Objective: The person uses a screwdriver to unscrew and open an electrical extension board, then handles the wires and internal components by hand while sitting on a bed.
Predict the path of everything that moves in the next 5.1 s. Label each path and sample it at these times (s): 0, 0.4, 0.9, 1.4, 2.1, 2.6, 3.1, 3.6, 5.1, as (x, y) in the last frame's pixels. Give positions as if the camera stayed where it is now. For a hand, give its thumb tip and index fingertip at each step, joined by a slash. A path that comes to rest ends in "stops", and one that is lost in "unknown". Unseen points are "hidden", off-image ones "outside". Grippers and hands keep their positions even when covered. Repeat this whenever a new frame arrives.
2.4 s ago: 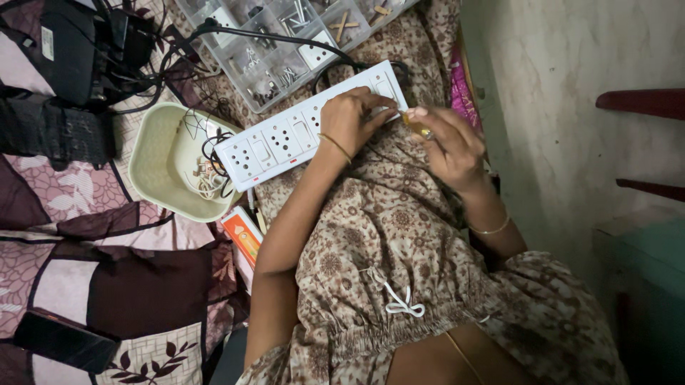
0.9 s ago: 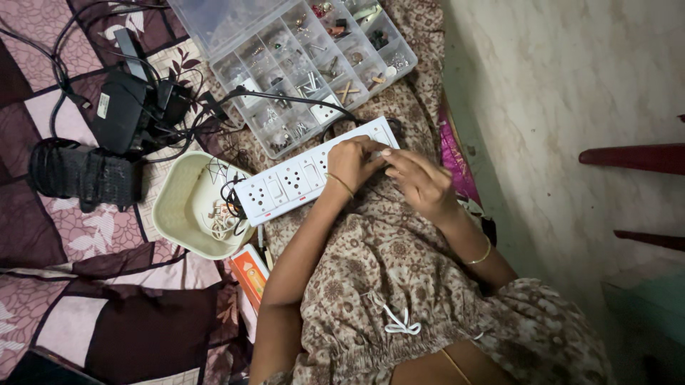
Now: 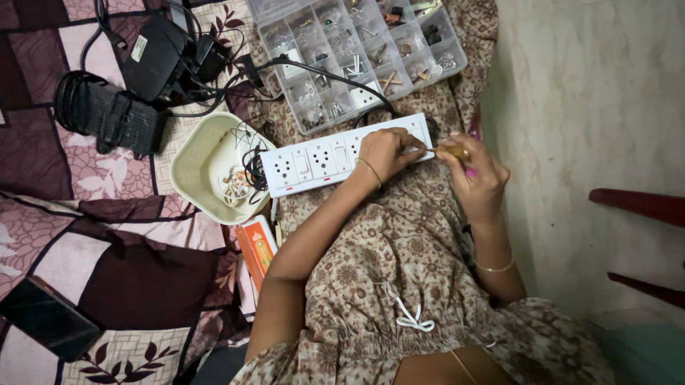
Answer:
right hand: (444, 150)/(454, 129) (448, 158)/(450, 133) (438, 151)/(446, 127) (448, 154)/(451, 132) (455, 142)/(461, 131) (434, 159)/(450, 147) (446, 155)/(448, 135) (451, 156)/(467, 130) (448, 152)/(463, 144)

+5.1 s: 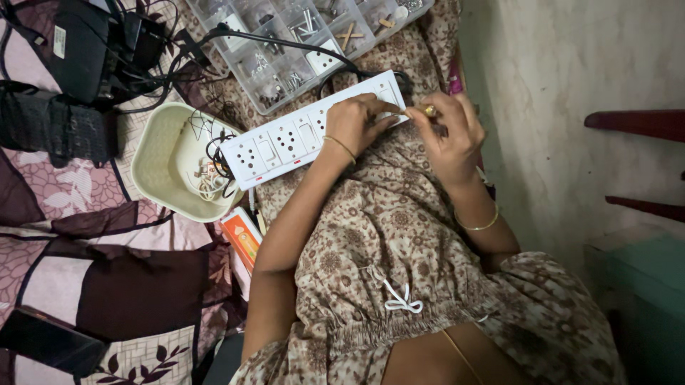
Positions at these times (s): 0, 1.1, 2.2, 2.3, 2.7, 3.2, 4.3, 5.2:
yellow-handled screwdriver: (425, 111) (418, 107) (407, 113) (413, 106) (410, 112) (420, 111) (411, 112) (427, 106)
left hand: (394, 121)/(395, 110) (396, 120)/(394, 112) (390, 118)/(393, 112) (392, 120)/(397, 111) (389, 118)/(393, 112) (396, 125)/(395, 108) (390, 121)/(392, 111) (388, 123)/(377, 116)
right hand: (410, 108)/(425, 97) (409, 104)/(419, 80) (407, 116)/(402, 103) (406, 110)/(415, 95) (400, 112)/(423, 100) (404, 110)/(416, 97) (409, 112)/(417, 95) (423, 98)/(431, 87)

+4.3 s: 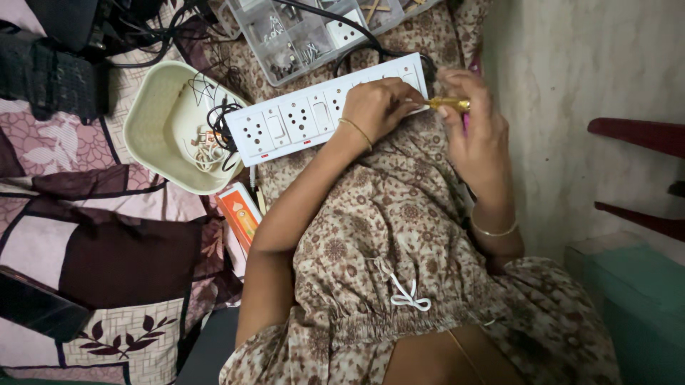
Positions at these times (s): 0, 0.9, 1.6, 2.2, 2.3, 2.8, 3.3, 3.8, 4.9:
yellow-handled screwdriver: (445, 104) (462, 98) (463, 88) (452, 96) (451, 95) (452, 103) (445, 95) (432, 93) (384, 100)
left hand: (413, 109)/(416, 99) (410, 111)/(400, 101) (409, 108)/(399, 100) (411, 108)/(398, 100) (409, 108)/(398, 100) (409, 108)/(399, 99) (411, 110)/(399, 101) (410, 105)/(400, 98) (268, 48)/(331, 6)
right hand: (442, 103)/(456, 86) (459, 90)/(471, 79) (449, 82)/(460, 80) (464, 98)/(485, 44) (463, 94)/(476, 45) (447, 110)/(434, 92) (453, 76)/(463, 52) (424, 94)/(428, 80) (358, 94)/(355, 78)

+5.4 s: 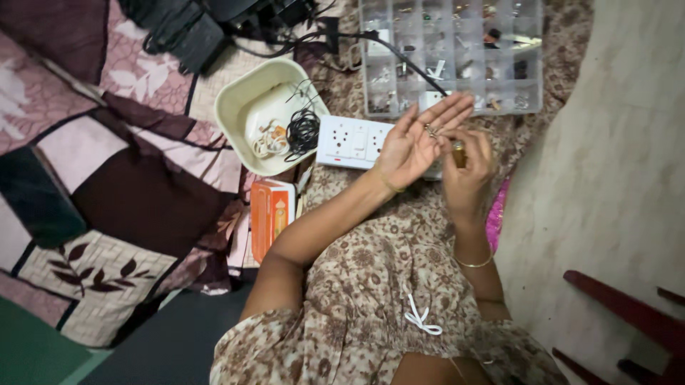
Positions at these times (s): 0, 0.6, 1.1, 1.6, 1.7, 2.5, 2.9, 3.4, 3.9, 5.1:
white extension board: (394, 148) (402, 141) (404, 142) (404, 142) (404, 143) (401, 143) (404, 138) (400, 141) (420, 138) (421, 144)
yellow-handled screwdriver: (458, 154) (449, 157) (438, 157) (437, 156) (435, 156) (431, 156) (443, 160) (479, 161) (506, 168) (479, 185)
handful of small screws: (430, 129) (258, 99) (260, 97) (268, 87) hidden hidden hidden hidden hidden (300, 74)
left hand: (414, 101)/(456, 95) (246, 86)/(258, 85) (239, 90)/(257, 85) (250, 86)/(255, 81) (268, 85)/(268, 81) (281, 78)/(278, 80) (275, 66)/(275, 69) (316, 74)/(320, 76) (327, 66)/(329, 68) (436, 162)/(447, 154)
right hand: (441, 140)/(449, 132) (433, 145)/(437, 139) (421, 146)/(425, 140) (422, 145)/(425, 139) (421, 145)/(424, 138) (415, 146)/(419, 138) (424, 150)/(437, 137) (442, 173)/(489, 131) (470, 166)/(510, 143) (466, 166)/(470, 162)

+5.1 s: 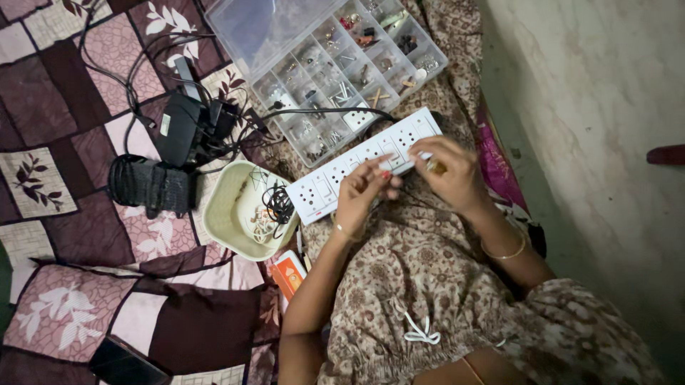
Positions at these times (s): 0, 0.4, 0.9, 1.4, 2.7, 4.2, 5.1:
left hand: (385, 173)/(393, 157) (399, 170)/(377, 131) (405, 169)/(384, 126) (405, 169)/(385, 129) (406, 166)/(406, 153) (413, 167)/(411, 158) (413, 165)/(411, 157)
right hand: (412, 158)/(412, 153) (425, 153)/(428, 146) (419, 161)/(417, 153) (416, 160)/(416, 155) (414, 157)/(439, 138) (448, 174)/(452, 162) (423, 168)/(432, 158)

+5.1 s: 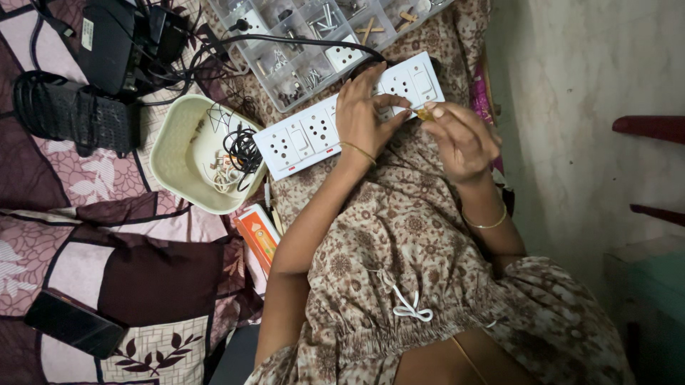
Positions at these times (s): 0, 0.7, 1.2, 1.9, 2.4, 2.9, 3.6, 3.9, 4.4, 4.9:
yellow-handled screwdriver: (424, 113) (429, 111) (427, 109) (426, 110) (421, 107) (436, 102) (426, 98) (414, 107) (411, 105) (422, 102)
left hand: (406, 116)/(405, 105) (407, 111)/(403, 103) (402, 107)/(385, 72) (403, 105)/(388, 75) (402, 103)/(381, 61) (401, 100)/(378, 59) (398, 99)/(380, 68) stops
right hand: (421, 121)/(435, 110) (431, 111)/(440, 96) (434, 109)/(423, 86) (421, 103)/(422, 81) (414, 108)/(422, 94) (417, 98)/(431, 89) (423, 96)/(426, 78) (407, 109)/(413, 90) (422, 108)/(411, 91) (415, 105)/(432, 78)

